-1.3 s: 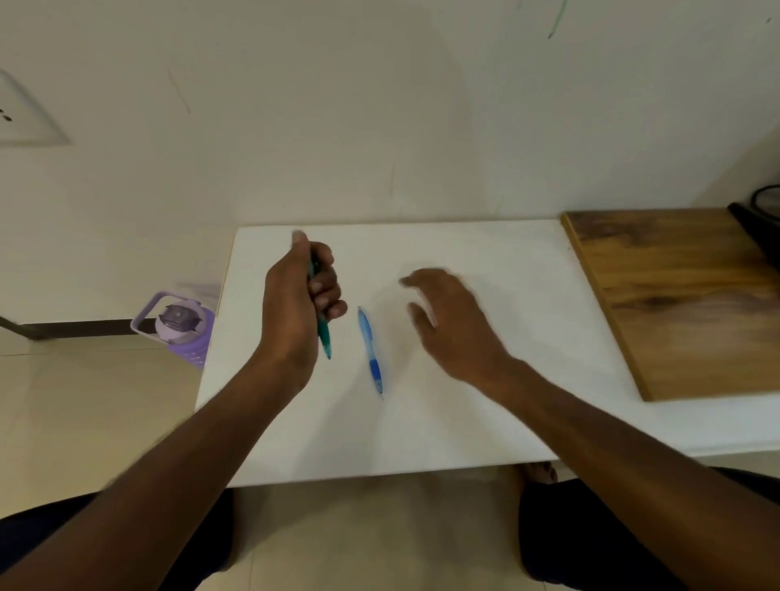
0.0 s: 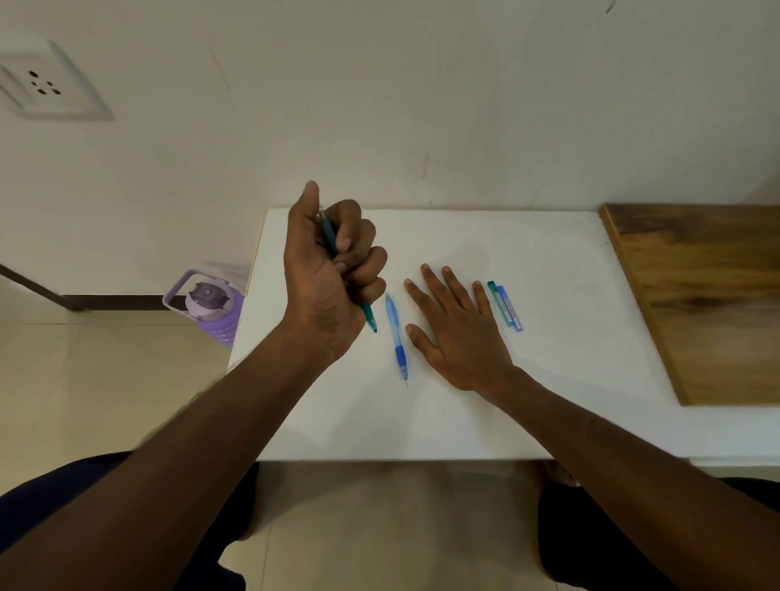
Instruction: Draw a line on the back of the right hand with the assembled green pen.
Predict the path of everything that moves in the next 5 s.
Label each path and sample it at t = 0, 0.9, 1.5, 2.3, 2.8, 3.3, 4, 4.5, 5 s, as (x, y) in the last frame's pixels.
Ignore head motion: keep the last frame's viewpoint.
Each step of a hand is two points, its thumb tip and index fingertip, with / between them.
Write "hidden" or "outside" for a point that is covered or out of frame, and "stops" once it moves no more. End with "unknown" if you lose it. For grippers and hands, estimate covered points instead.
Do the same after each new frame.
green mechanical pen: (347, 271) (350, 274) (357, 281) (361, 280) (358, 278) (358, 278) (352, 276) (350, 278) (350, 283)
left hand: (326, 194)/(350, 246) (322, 193)/(342, 267) (341, 212)/(350, 270) (343, 209)/(353, 267) (342, 208)/(351, 265) (340, 209)/(348, 263) (336, 207)/(345, 262) (331, 208)/(337, 261) (312, 194)/(332, 259)
right hand: (408, 325)/(415, 277) (409, 324)/(415, 278) (410, 324)/(418, 279) (412, 324)/(420, 278) (412, 324)/(419, 279) (412, 323)/(420, 278) (410, 324)/(417, 278) (409, 324)/(415, 279) (507, 319)/(450, 327)

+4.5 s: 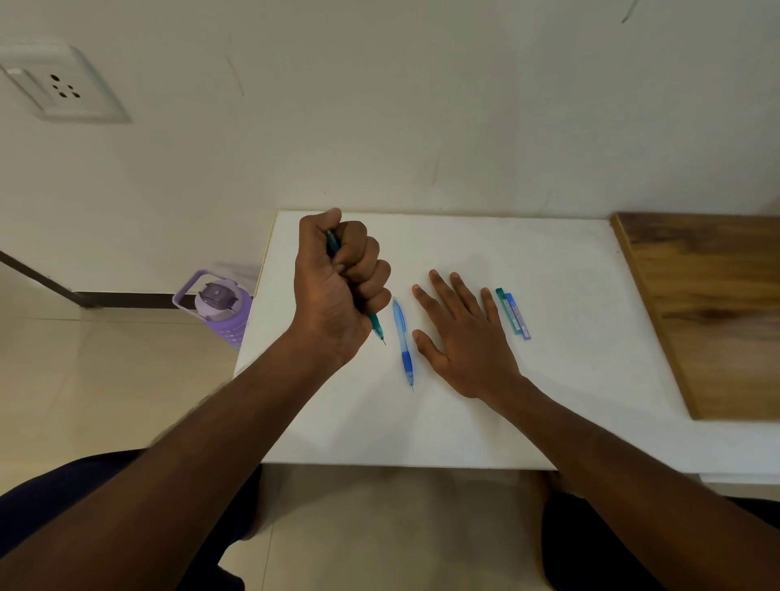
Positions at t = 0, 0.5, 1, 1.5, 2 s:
green mechanical pen: (356, 285) (356, 290) (359, 289) (370, 298) (411, 325)
left hand: (339, 216)/(344, 269) (320, 201)/(338, 266) (333, 220)/(346, 265) (340, 227)/(361, 267) (389, 254)/(429, 269)
right hand: (414, 331)/(421, 285) (513, 330)/(455, 336) (470, 327)/(392, 351) (426, 322)/(408, 336) (402, 329)/(410, 314)

